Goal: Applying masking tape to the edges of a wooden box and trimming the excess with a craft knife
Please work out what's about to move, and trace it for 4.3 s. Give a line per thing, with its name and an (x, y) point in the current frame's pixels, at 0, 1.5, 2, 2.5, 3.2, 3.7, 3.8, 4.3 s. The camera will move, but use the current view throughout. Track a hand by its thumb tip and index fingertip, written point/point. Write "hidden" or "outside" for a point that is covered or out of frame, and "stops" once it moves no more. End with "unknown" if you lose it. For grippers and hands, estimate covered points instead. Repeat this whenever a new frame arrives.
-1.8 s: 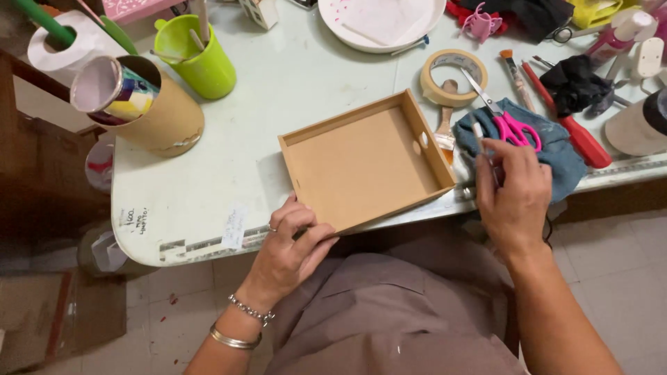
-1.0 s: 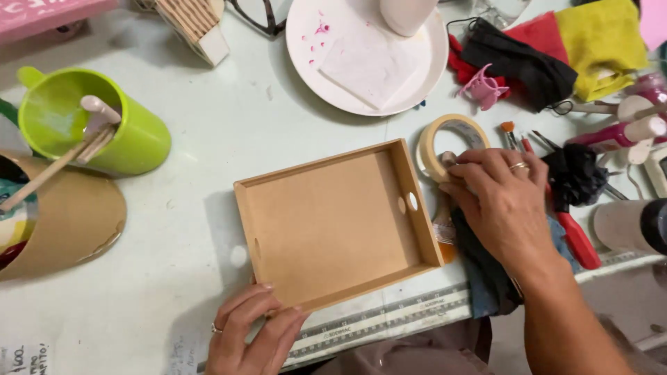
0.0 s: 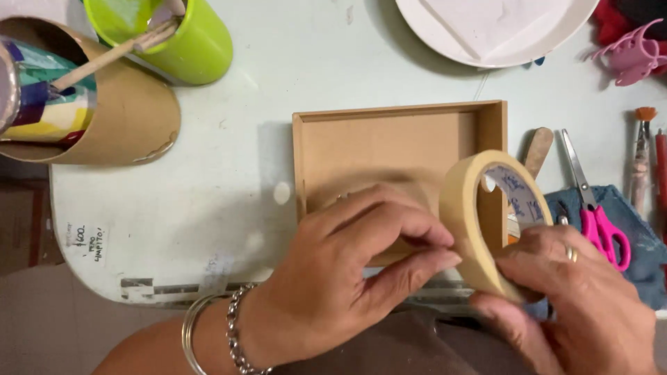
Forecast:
roll of masking tape: (497, 225) hidden hidden (541, 285) (529, 296) (550, 279) (553, 275) (549, 267)
left hand: (456, 265)/(442, 239) (289, 290)/(256, 291) (290, 282)/(255, 282) (289, 277)/(259, 277) (300, 267)/(267, 266) stops

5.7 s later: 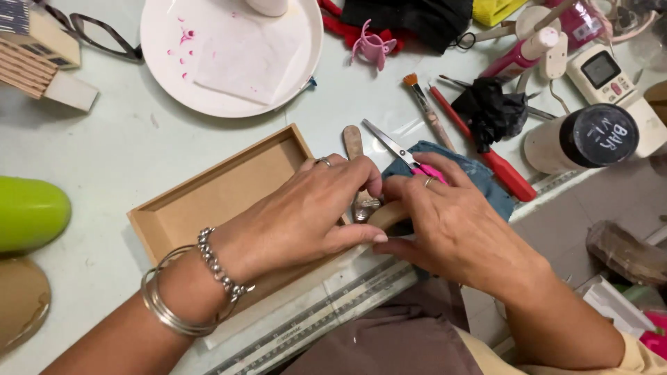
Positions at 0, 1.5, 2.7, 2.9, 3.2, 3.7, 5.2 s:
pink-handled scissors: (413, 164) (530, 204) (408, 317) (410, 315) (405, 313) (406, 311) (402, 309)
left hand: (381, 241)/(372, 199) (374, 264)/(373, 225) (374, 266)/(373, 229) stops
right hand: (372, 242)/(381, 192) (505, 222)/(508, 203) (421, 342)/(402, 314) (421, 340)/(405, 305) (407, 331)/(392, 307) (407, 328)/(392, 303) (404, 326)/(388, 307)

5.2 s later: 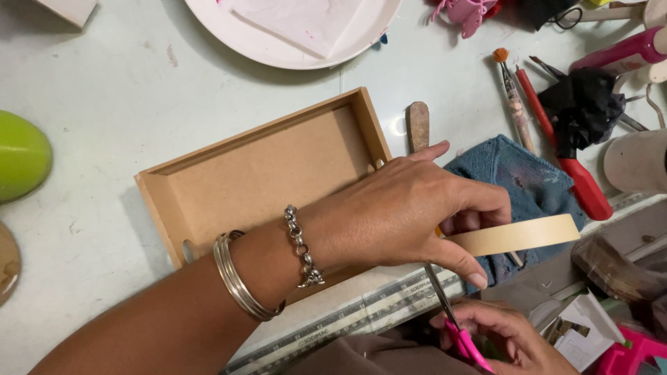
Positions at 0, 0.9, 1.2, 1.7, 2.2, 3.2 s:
roll of masking tape: (513, 235) (512, 234) (521, 221) (517, 203) (499, 192) (529, 199)
pink-handled scissors: (453, 325) (451, 324) (453, 323) (480, 319) (511, 332) (525, 277)
left hand: (482, 291)/(488, 245) (487, 289)/(482, 241) (494, 281)/(492, 235) (499, 261)/(515, 209) (475, 247)/(529, 200) (499, 229)/(518, 242)
right hand: (466, 351)/(435, 320) (462, 353)/(433, 321) (464, 351)/(434, 321) (507, 357)/(453, 318) (513, 346)/(493, 290) (534, 308)/(536, 253)

